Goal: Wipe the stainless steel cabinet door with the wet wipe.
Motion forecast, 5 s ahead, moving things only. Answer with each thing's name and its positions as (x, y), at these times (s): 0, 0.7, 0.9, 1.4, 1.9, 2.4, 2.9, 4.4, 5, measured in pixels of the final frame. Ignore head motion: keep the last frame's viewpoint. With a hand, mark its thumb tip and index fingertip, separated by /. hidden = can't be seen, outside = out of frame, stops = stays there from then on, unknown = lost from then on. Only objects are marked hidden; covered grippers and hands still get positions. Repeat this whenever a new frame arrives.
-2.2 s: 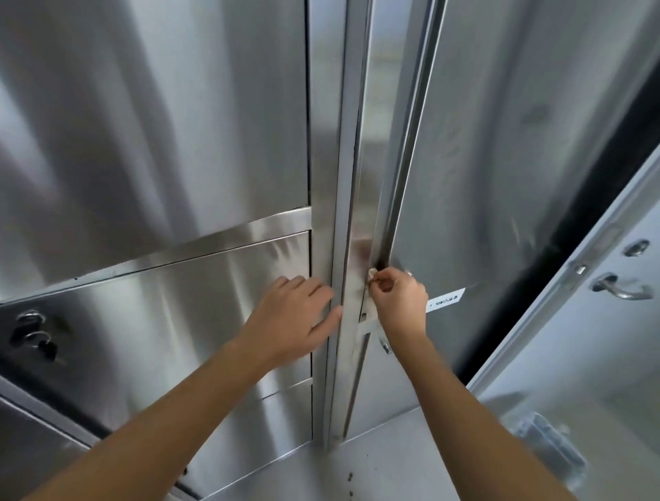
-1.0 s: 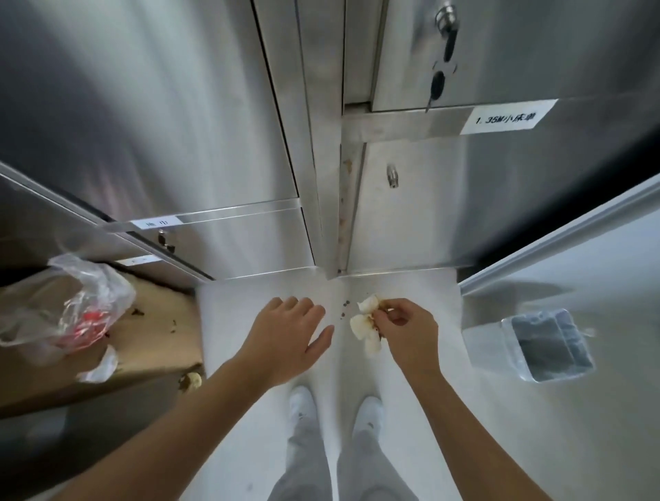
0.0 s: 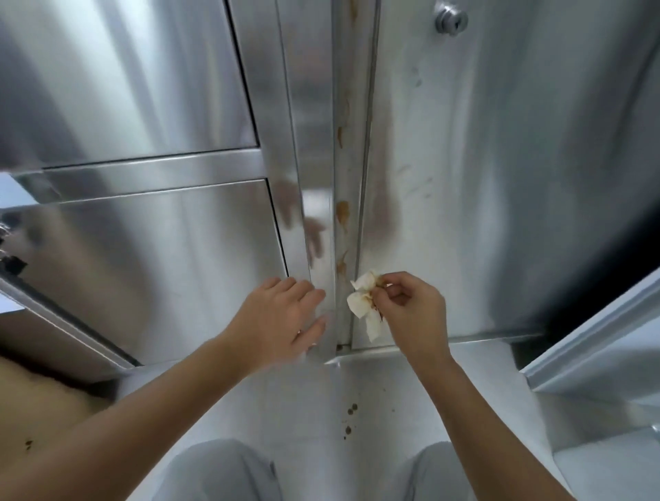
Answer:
stained white wet wipe: (365, 304) (362, 253) (360, 239) outside (343, 58) (344, 17) (344, 66) (343, 146) (342, 238)
left hand: (323, 313)/(314, 298) (313, 234)/(303, 225) (304, 216)/(296, 206) (259, 21)/(255, 26) (276, 69)/(259, 69) (278, 84)/(266, 82) (269, 129)/(254, 122) (286, 223)/(269, 218) (288, 250)/(278, 241)
right hand: (375, 292)/(374, 285) (372, 237)/(372, 239) (372, 221)/(372, 225) outside (358, 22)/(351, 24) outside (362, 25)/(354, 30) (356, 127)/(348, 135) (347, 220)/(346, 228)

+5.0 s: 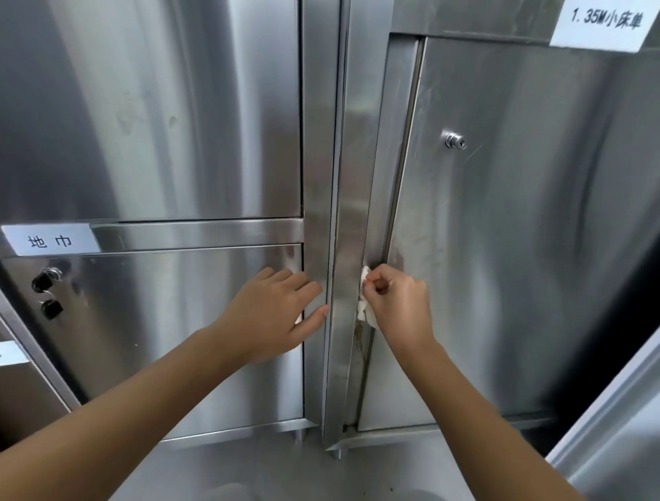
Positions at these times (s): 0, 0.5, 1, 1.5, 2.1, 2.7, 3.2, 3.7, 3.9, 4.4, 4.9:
stained white wet wipe: (365, 299) (356, 366) (363, 337) (362, 321) (359, 345) (362, 420) (362, 412) (356, 368) (355, 372) (357, 365) (355, 362)
left hand: (324, 303)/(310, 298) (321, 337)/(311, 331) (321, 345)/(308, 341) (321, 353)/(310, 349) (319, 365)/(311, 363) (327, 428)/(319, 424) (328, 414)/(322, 411) (333, 405)/(328, 399) (329, 405)/(324, 398) (322, 394)/(318, 391) (317, 390)/(313, 388)
right hand: (370, 283)/(369, 290) (360, 346)/(361, 354) (369, 321)/(368, 324) (369, 305)/(365, 312) (367, 330)/(365, 329) (368, 403)/(364, 401) (368, 394)/(367, 393) (364, 354)/(362, 358) (362, 355)/(360, 361) (363, 353)/(364, 355) (355, 357)/(357, 348)

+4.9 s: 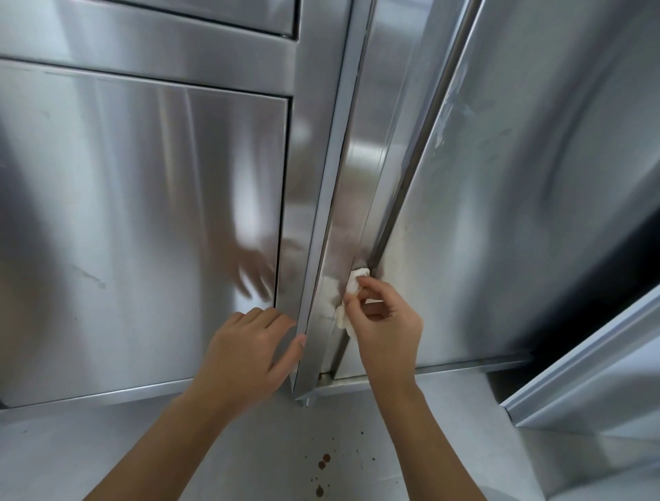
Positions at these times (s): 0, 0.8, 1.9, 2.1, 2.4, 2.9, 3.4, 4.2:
stained white wet wipe: (351, 297) (381, 213) (341, 325) (333, 352) (339, 336) (333, 357) (331, 397) (320, 397)
left hand: (298, 332)/(290, 330) (300, 325)/(291, 319) (297, 331)/(289, 327) (296, 334)/(287, 331) (297, 336)/(286, 332) (301, 353)/(288, 350) (303, 380)/(291, 376) (298, 386)/(286, 384)
right hand: (350, 291)/(354, 279) (398, 201)/(397, 177) (345, 310)/(346, 308) (337, 335)/(337, 334) (347, 326)/(348, 323) (339, 341)/(337, 338) (336, 383)/(333, 375) (328, 383)/(318, 380)

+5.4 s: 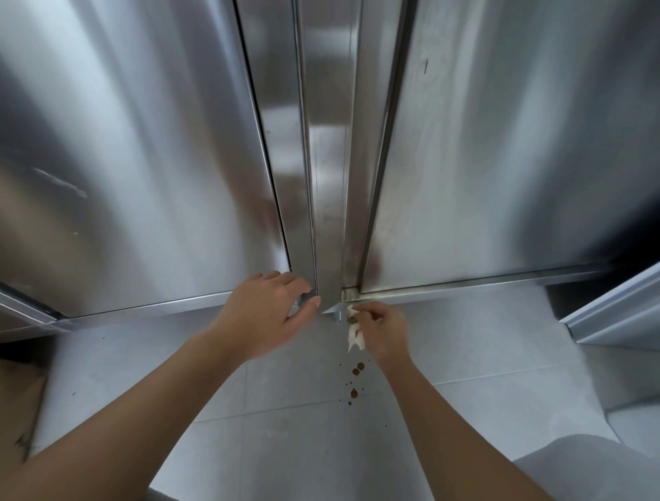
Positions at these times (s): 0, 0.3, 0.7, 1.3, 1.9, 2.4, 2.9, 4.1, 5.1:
stained white wet wipe: (355, 330) (355, 311) (357, 309) (360, 296) (356, 300) (347, 304) (347, 302) (349, 280) (344, 278)
left hand: (316, 296)/(308, 295) (314, 293)/(305, 296) (315, 290)/(307, 294) (313, 289)/(305, 292) (309, 288)/(299, 295) (306, 288)/(296, 294) (302, 289)/(291, 298) (294, 280)/(286, 287) (295, 276)/(288, 282)
right hand: (363, 314)/(351, 312) (351, 299)/(359, 304) (352, 294)/(360, 299) (359, 299)/(368, 291) (350, 305)/(355, 292) (339, 302)/(340, 292) (345, 300)/(341, 292) (353, 283)/(355, 266) (352, 268)/(340, 264)

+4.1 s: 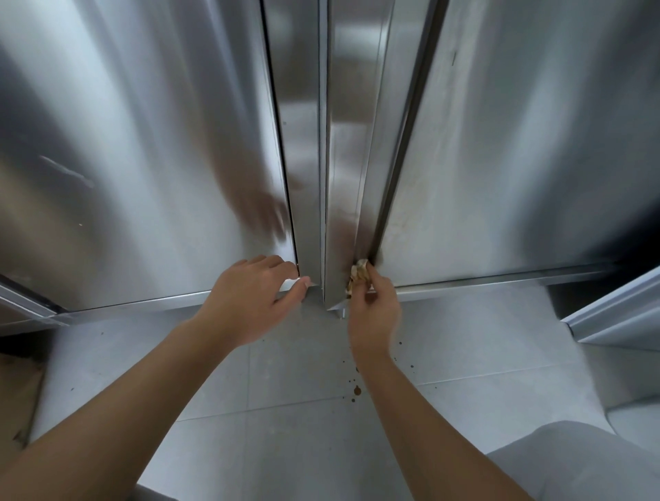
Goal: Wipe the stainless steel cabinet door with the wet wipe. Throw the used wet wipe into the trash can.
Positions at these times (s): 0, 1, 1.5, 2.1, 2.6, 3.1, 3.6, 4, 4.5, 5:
stained white wet wipe: (358, 277) (353, 275) (351, 279) (373, 303) (418, 290) (400, 299) (600, 307) hidden hidden hidden
left hand: (306, 276)/(295, 283) (307, 272)/(297, 278) (320, 276)/(308, 279) (334, 290)/(318, 290) (372, 300)/(355, 295) (368, 288)/(347, 291) (481, 247)/(405, 264) unknown
right hand: (362, 281)/(364, 263) (361, 265)/(350, 261) (355, 266)/(346, 267) (372, 287)/(365, 297) (420, 279)/(406, 283) (396, 283)/(391, 294) (608, 279)/(570, 273) unknown

